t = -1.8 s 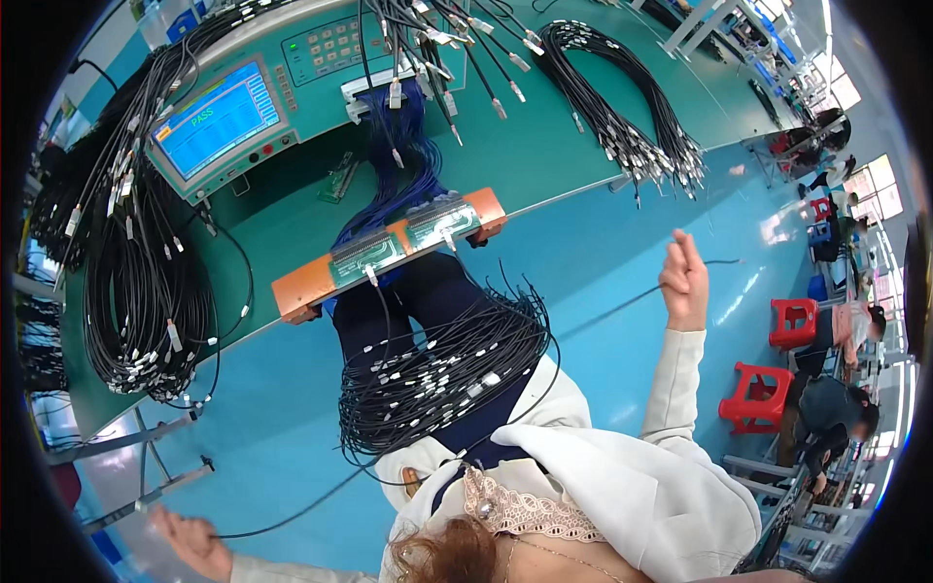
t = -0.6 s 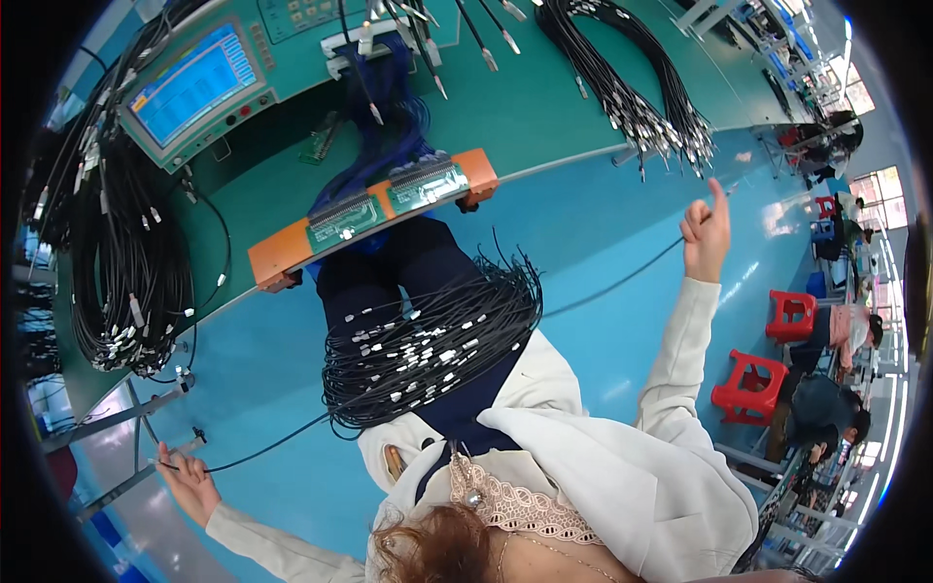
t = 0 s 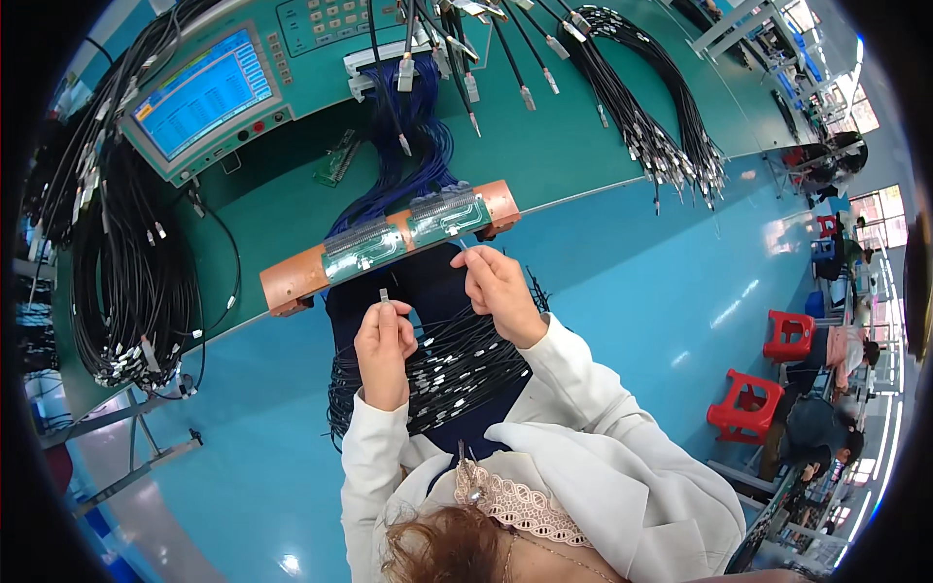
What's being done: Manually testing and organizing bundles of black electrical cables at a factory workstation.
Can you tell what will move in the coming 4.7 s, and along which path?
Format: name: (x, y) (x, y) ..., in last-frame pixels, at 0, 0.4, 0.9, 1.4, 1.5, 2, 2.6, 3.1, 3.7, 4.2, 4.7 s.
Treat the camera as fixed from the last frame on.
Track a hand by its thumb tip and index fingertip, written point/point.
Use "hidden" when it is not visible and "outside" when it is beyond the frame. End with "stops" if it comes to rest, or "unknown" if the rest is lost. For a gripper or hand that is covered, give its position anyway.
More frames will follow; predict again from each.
black cable with metal connectors: (461, 388) (461, 375) (446, 382) (445, 381) (445, 381) (443, 373) (362, 352) stops
black cable with metal connectors: hidden hidden hidden hidden hidden hidden hidden (129, 348) (125, 363) (288, 483) (449, 445)
left hand: (388, 306)/(407, 313) (392, 299)/(412, 305) (382, 288)/(401, 290) (377, 283)/(397, 286) (379, 284)/(399, 287) (371, 280)/(390, 282) (139, 393)/(145, 387) (118, 352)/(120, 356) (116, 368)/(124, 366) (149, 478)/(152, 460) (141, 496)/(134, 474)
right hand: (470, 255)/(457, 267) (461, 252)/(455, 257) (465, 245)/(451, 254) (463, 246)/(451, 256) (464, 247)/(451, 257) (455, 244)/(443, 253) (499, 285)/(493, 296) (346, 375)/(353, 383) (248, 401)/(263, 410) (319, 362)/(323, 396) (723, 250)/(710, 244)

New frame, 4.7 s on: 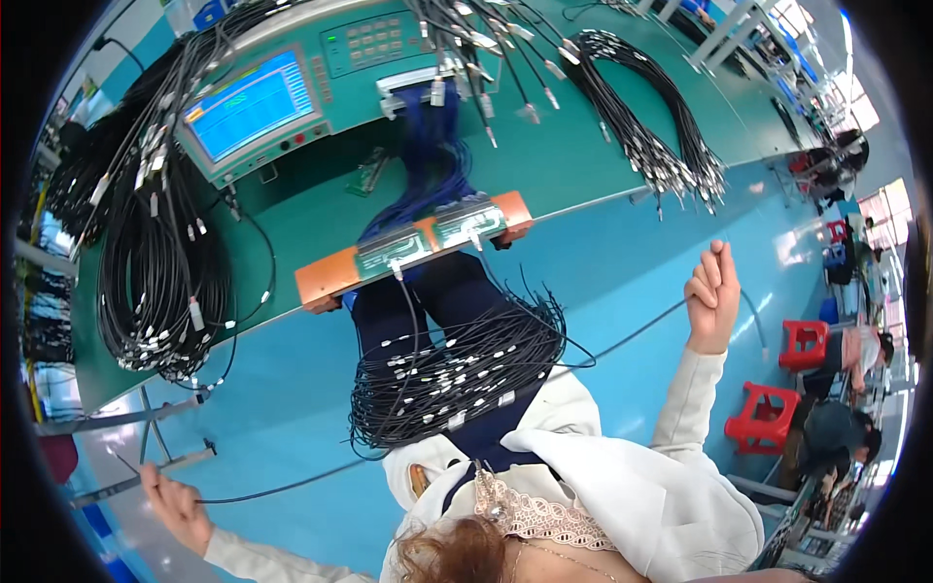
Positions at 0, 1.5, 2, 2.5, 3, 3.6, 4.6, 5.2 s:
black cable with metal connectors: (474, 418) (480, 394) (476, 374) (468, 370) (477, 367) (467, 357) (402, 338) (402, 338)
black cable with metal connectors: hidden hidden hidden hidden hidden hidden (143, 325) (299, 398)
left hand: (155, 480)/(151, 458) (297, 386)/(302, 371) (414, 300)/(430, 303) (407, 291)/(419, 291) (414, 289)/(424, 290) (409, 284)/(421, 285) (137, 327)/(138, 335) (196, 456)/(205, 444)
right hand: (723, 249)/(710, 242) (552, 249)/(537, 269) (491, 258)/(476, 273) (490, 251)/(479, 263) (491, 249)/(479, 264) (485, 248)/(473, 263) (410, 346)/(412, 359) (247, 276)/(239, 304)

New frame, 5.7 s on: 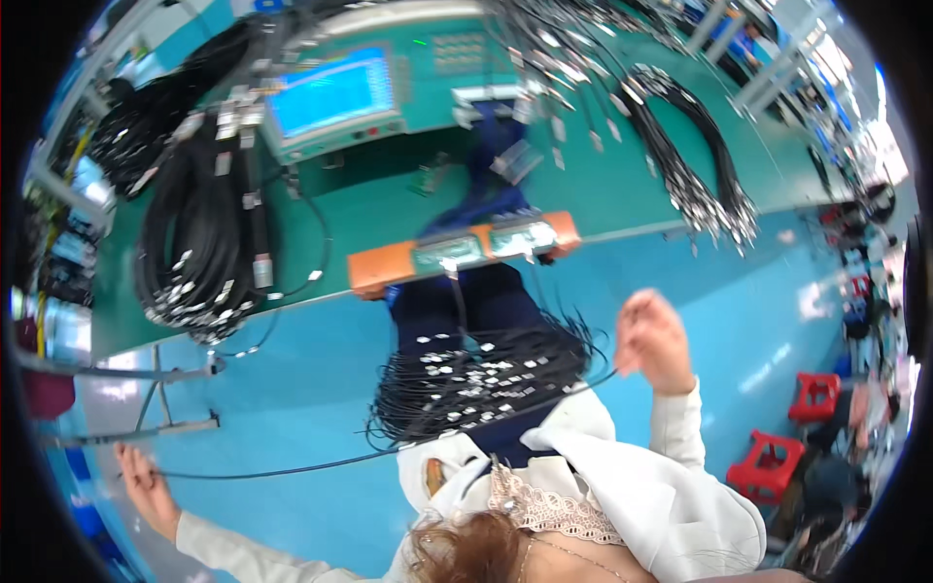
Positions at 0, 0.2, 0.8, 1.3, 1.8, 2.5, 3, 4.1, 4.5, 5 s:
black cable with metal connectors: (415, 445) (518, 450) (517, 442) (541, 375) (522, 380) (511, 373) (507, 373) (457, 333) stops
black cable with metal connectors: hidden hidden hidden hidden hidden hidden hidden (171, 326) (166, 339) (431, 464)
left hand: (118, 456)/(116, 438) (171, 420)/(182, 401) (438, 382)/(437, 384) (175, 440)/(182, 422) (461, 300)/(479, 306) (457, 293)/(473, 297) (455, 284)/(472, 291) (181, 322)/(181, 329) (157, 349)/(169, 352) (183, 513)/(183, 502)
right hand: (642, 318)/(631, 309) (693, 285)/(676, 288) (608, 326)/(609, 324) (726, 273)/(715, 262) (531, 275)/(523, 283) (527, 267)/(519, 272) (529, 266)/(520, 273) (566, 279)/(561, 287) (450, 332)/(437, 327) (473, 346)/(468, 366)

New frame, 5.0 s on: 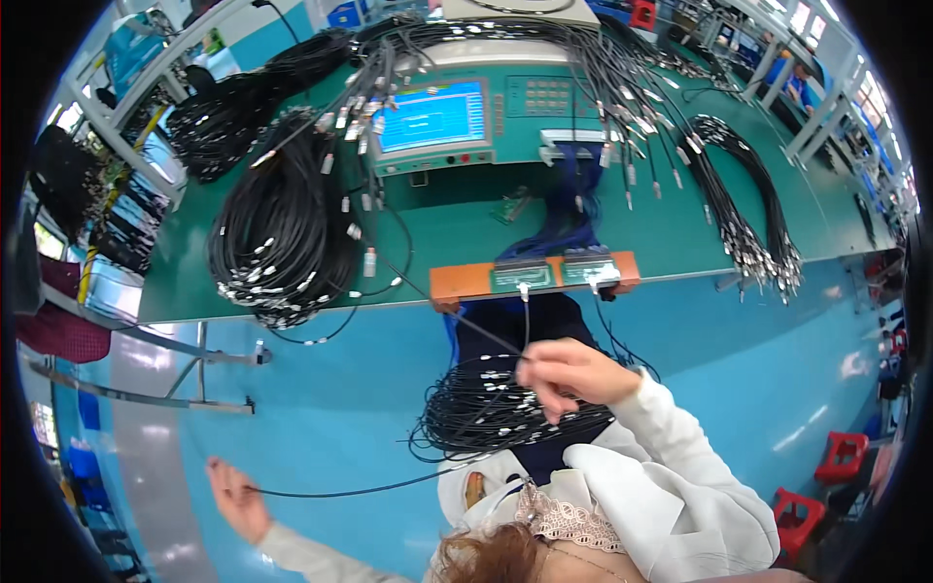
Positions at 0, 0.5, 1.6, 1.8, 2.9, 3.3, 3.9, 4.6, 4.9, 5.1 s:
black cable with metal connectors: (474, 462) (541, 464) (574, 401) (565, 407) (557, 387) (557, 386) (560, 386) (564, 377) (555, 395) (515, 344)
left hand: (208, 468)/(212, 457) (361, 389)/(376, 377) (297, 372)/(305, 356) (487, 334)/(499, 337) (526, 308)/(535, 312) (524, 305)/(532, 308) (526, 307)/(534, 311) (520, 301)/(527, 305) (533, 299)/(534, 302) (391, 310)/(395, 311)
right hand: (535, 356)/(526, 375) (700, 313)/(682, 314) (726, 302)/(714, 293) (603, 312)/(590, 312) (595, 295)/(584, 301) (595, 295)/(584, 302) (594, 295)/(582, 302) (589, 291)/(578, 299) (598, 286)/(585, 296) (615, 293)/(610, 298)

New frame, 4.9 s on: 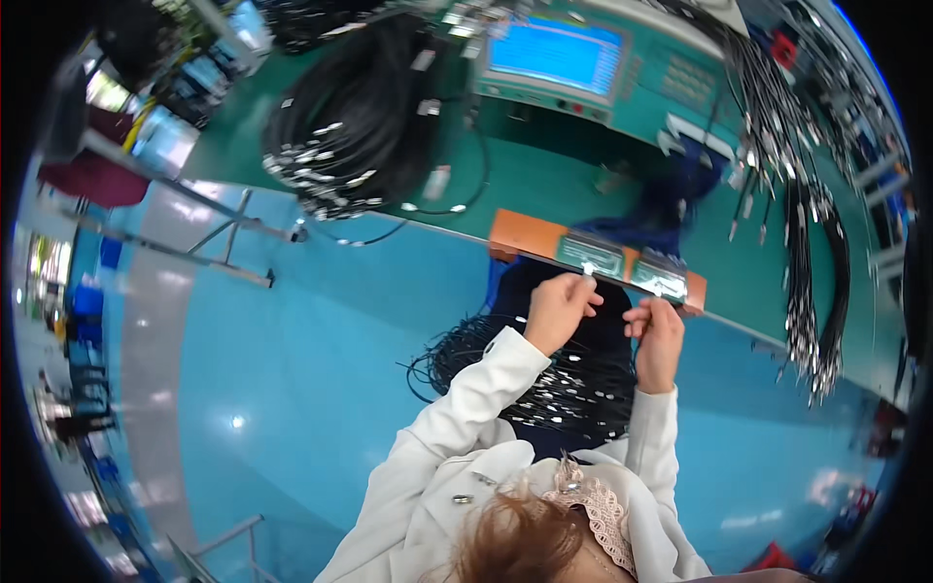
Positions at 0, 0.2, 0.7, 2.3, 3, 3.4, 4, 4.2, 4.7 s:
black cable with metal connectors: (571, 394) (556, 329) (556, 329) (556, 329) hidden hidden hidden hidden hidden
black cable with metal connectors: hidden hidden (291, 176) (552, 456) (581, 415) (585, 420) (586, 394) (586, 393) (579, 392)
left hand: (587, 283)/(586, 286) (437, 243)/(441, 244) (295, 166)/(300, 176) (495, 318)/(503, 302) (291, 288)/(303, 283) (453, 282)/(470, 282) (580, 299)/(591, 307) (578, 295)/(589, 302) (575, 289)/(584, 294)
right hand: (655, 297)/(639, 301) (669, 312)/(661, 314) (538, 333)/(530, 341) (685, 340)/(677, 330) (784, 415)/(782, 402) (690, 354)/(681, 343) (647, 314)/(631, 313) (646, 310)/(629, 311) (650, 305)/(636, 308)

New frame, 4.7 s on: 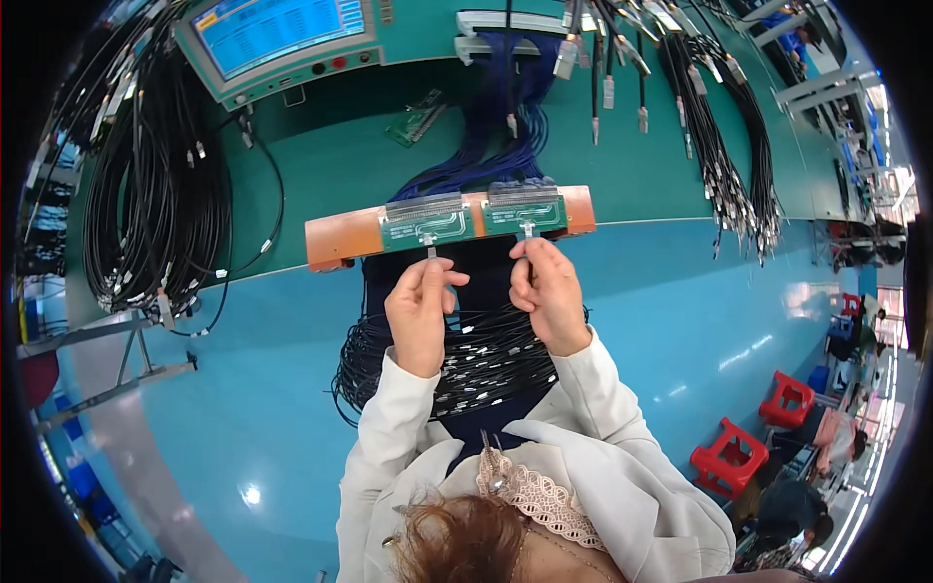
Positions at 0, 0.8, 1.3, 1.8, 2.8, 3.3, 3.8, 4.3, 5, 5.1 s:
black cable with metal connectors: (484, 382) (487, 375) (411, 342) (411, 342) (411, 342) (411, 342) (411, 342) (448, 367) hidden hidden
black cable with metal connectors: hidden hidden hidden (120, 264) (98, 277) (312, 375) (480, 442) (474, 426) stops
left hand: (434, 265)/(450, 263) (437, 252)/(450, 253) (115, 304)/(120, 309) (115, 272)/(113, 278) (106, 301)/(101, 294) (206, 318)/(208, 306) (165, 447)/(160, 431) (435, 281)/(435, 268) (283, 355)/(302, 343) (311, 344)/(331, 335)
right hand: (534, 243)/(517, 253) (530, 235)/(514, 246) (510, 297)/(502, 304) (401, 350)/(399, 350) (270, 330)/(274, 320) (310, 341)/(294, 351) (754, 317)/(751, 301) (523, 252)/(520, 254) (592, 289)/(575, 265) (579, 283)/(563, 267)

